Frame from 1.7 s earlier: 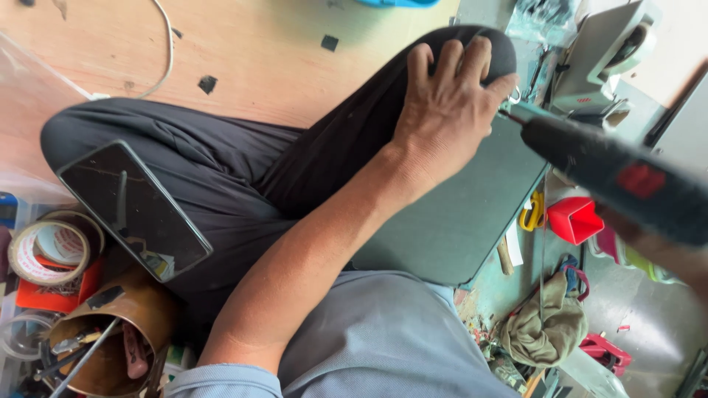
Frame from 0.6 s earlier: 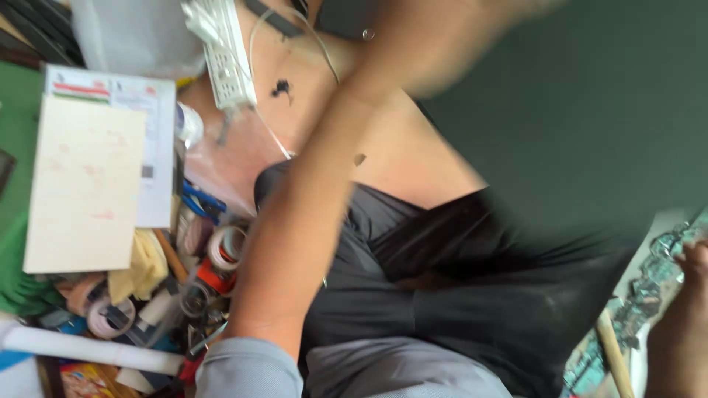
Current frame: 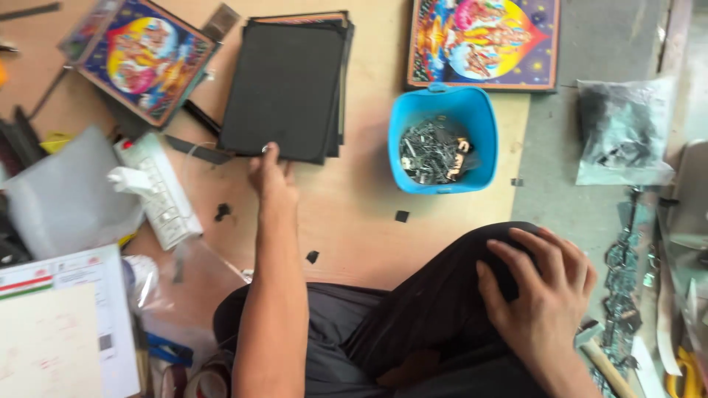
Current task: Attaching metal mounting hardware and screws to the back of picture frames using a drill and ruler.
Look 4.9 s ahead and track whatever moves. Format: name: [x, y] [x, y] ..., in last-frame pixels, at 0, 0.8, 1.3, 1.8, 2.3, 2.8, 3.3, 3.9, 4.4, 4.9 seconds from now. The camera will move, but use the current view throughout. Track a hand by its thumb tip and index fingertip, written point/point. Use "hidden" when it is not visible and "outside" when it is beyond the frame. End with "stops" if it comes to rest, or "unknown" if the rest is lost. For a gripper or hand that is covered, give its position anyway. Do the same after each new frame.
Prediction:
black-backed picture frame: [282, 88] [264, 107] stops
black-backed picture frame: [483, 42] [474, 16] outside [615, 358] [462, 390] outside outside outside outside outside
long steel ruler: outside outside outside outside outside outside outside [691, 272] [567, 338] [550, 345]
left hand: [276, 143]/[269, 145] [408, 54]/[389, 69] [401, 44]/[401, 32] [585, 287]/[570, 233] [383, 306]/[343, 255] outside [430, 348]/[415, 301] [437, 276]/[440, 269] [401, 290]/[420, 272] [433, 301]/[427, 288]
right hand: [489, 261]/[502, 242] [535, 73]/[543, 63] [636, 71]/[647, 44] outside [551, 312]/[570, 279] [558, 338]/[614, 290] [596, 329]/[591, 306] [697, 352]/[697, 355] [617, 379]/[635, 345] [595, 364]/[609, 319]

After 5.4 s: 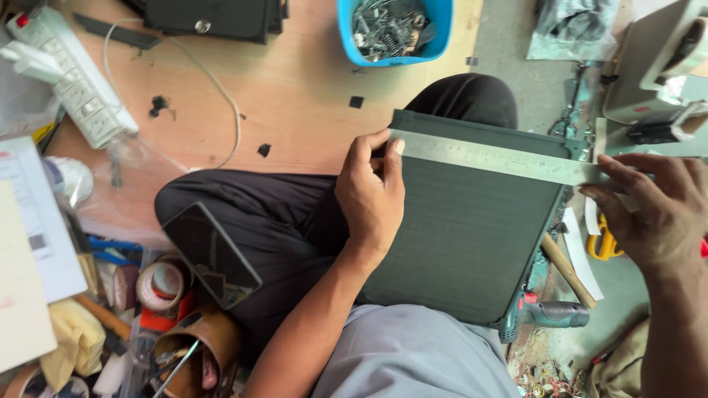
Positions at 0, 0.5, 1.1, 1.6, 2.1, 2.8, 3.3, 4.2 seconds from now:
black-backed picture frame: [470, 219] [467, 213] [463, 213] [467, 216] [468, 216] [466, 208] [460, 197] [455, 200]
long steel ruler: [542, 167] [597, 167] [647, 179] [657, 185] [657, 186] [625, 179] [555, 158] [548, 155]
wooden-handled hammer: [565, 268] [565, 268] [565, 268] [565, 268] [589, 256] [620, 271] [617, 280] [617, 280]
left hand: [400, 145]/[388, 138] [433, 145]/[392, 129] [428, 146]/[391, 129] [424, 148]/[389, 133] [425, 149]/[389, 133] [426, 146]/[388, 134] [417, 154]/[390, 139] [410, 153]/[389, 137]
right hand: [585, 185]/[603, 163] [581, 184]/[606, 160] [647, 228]/[649, 229] [599, 214]/[603, 213] [546, 229]/[556, 220] [604, 270]/[612, 262] [578, 354]/[587, 353] [592, 345]/[591, 346]

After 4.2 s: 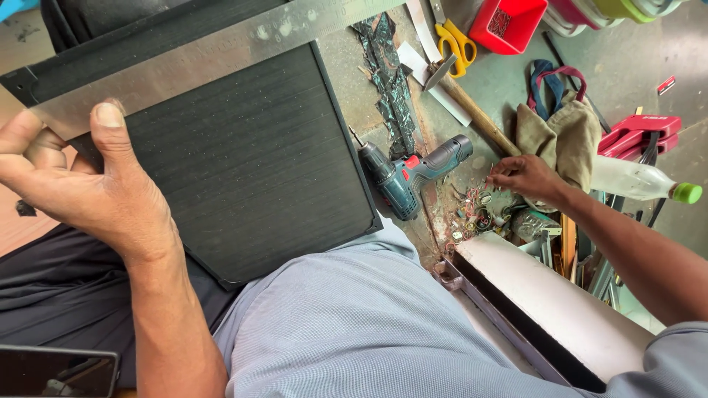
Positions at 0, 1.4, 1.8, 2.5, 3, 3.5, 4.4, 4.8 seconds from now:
black-backed picture frame: [227, 144] [228, 145] [230, 146] [224, 150] [231, 156] [216, 157] [193, 154] [202, 151]
long steel ruler: [277, 31] [277, 33] [270, 35] [279, 38] [322, 26] [251, 45] [196, 60] [209, 54]
left hand: [108, 125]/[47, 123] [112, 122]/[56, 124] [117, 134]/[48, 127] [116, 128]/[53, 130] [116, 113]/[51, 119] [113, 107]/[53, 120] [111, 102]/[44, 111] [115, 101]/[49, 109]
right hand: [489, 182]/[491, 182] [481, 200]/[486, 198] [473, 205]/[477, 202] [485, 191]/[488, 187] [467, 173]/[468, 165] [284, 34]/[278, 13] [208, 24]/[215, 25] [208, 34]/[210, 34]

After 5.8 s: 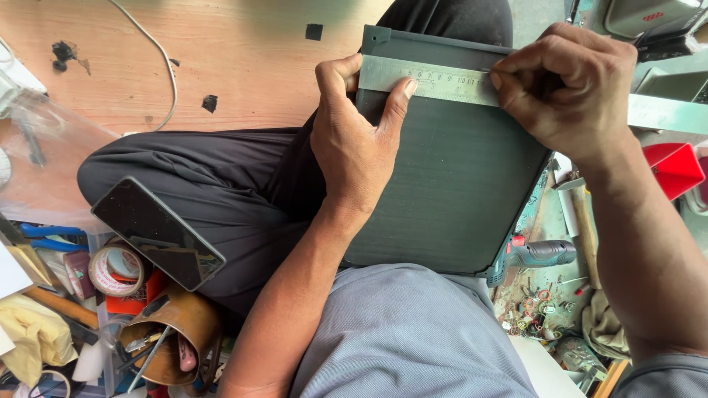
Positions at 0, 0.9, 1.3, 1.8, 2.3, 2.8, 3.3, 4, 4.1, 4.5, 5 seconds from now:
black-backed picture frame: [451, 155] [451, 156] [450, 161] [446, 163] [447, 165] [460, 172] [471, 176] [477, 179] [477, 176] [470, 176] [447, 192]
long steel ruler: [537, 94] [540, 94] [579, 88] [571, 90] [596, 83] [692, 5] outside stops
left hand: [412, 82]/[362, 63] [410, 80]/[359, 63] [410, 79]/[358, 60] [406, 81]/[355, 63] [406, 83]/[354, 65] [403, 100]/[350, 54] [494, 67]/[473, 45] [474, 66]/[460, 58] [471, 64]/[462, 54] [462, 58]/[469, 49] [448, 77]/[459, 59]
right hand: [503, 73]/[507, 74] [504, 53]/[514, 63] [501, 67]/[506, 70] [500, 57]/[503, 58] [597, 43]/[600, 47] [704, 81]/[697, 76] [603, 92]/[601, 93] [585, 85]/[595, 76] [581, 83]/[586, 85] [666, 85]/[665, 72] [502, 113]/[498, 97]

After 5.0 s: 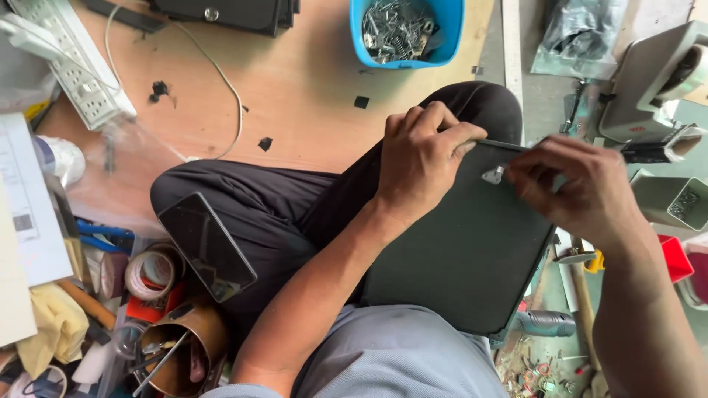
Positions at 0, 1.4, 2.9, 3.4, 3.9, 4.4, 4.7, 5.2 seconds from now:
wooden-handled hammer: [583, 301] [583, 301] [583, 301] [583, 301] [583, 301] [583, 301] [580, 293] [590, 211]
metal ring hanger: [493, 175] [492, 147] [495, 141] [493, 139] [495, 137] [491, 139] stops
left hand: [472, 145]/[482, 134] [487, 150]/[480, 135] [487, 152]/[496, 135] [486, 151]/[494, 134] [497, 152]/[500, 145] [500, 157]/[495, 155] [490, 155]/[487, 154] [497, 160]/[492, 158]
right hand: [512, 178]/[510, 165] [501, 147]/[503, 138] [532, 160]/[545, 149] [505, 150]/[512, 151] [506, 154]/[514, 141] [622, 208]/[641, 193] [575, 297]/[596, 285] [612, 235]/[616, 209]

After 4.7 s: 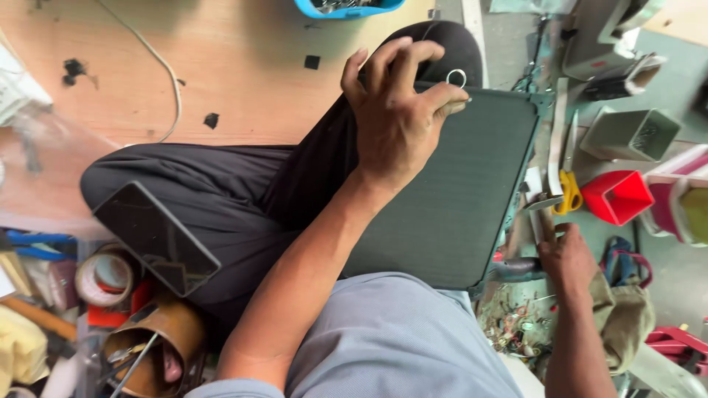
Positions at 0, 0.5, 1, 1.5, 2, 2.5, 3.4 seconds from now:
wooden-handled hammer: [551, 238] [580, 147] [556, 140] [551, 212] [552, 208] [554, 202] [554, 202]
metal ring hanger: [456, 84] [460, 85] [460, 82] [457, 91] [462, 86] [470, 84] hidden
left hand: [460, 103]/[458, 101] [468, 107]/[463, 105] [463, 102]/[461, 100] [455, 110]/[464, 74] [454, 100]/[467, 79] [463, 103]/[473, 82] [457, 99]/[466, 78]
right hand: [546, 242]/[564, 229] [588, 175]/[592, 147] [588, 177]/[596, 157] [531, 190]/[538, 171] [469, 110]/[484, 93] [471, 110]/[483, 104] [652, 84]/[655, 77]

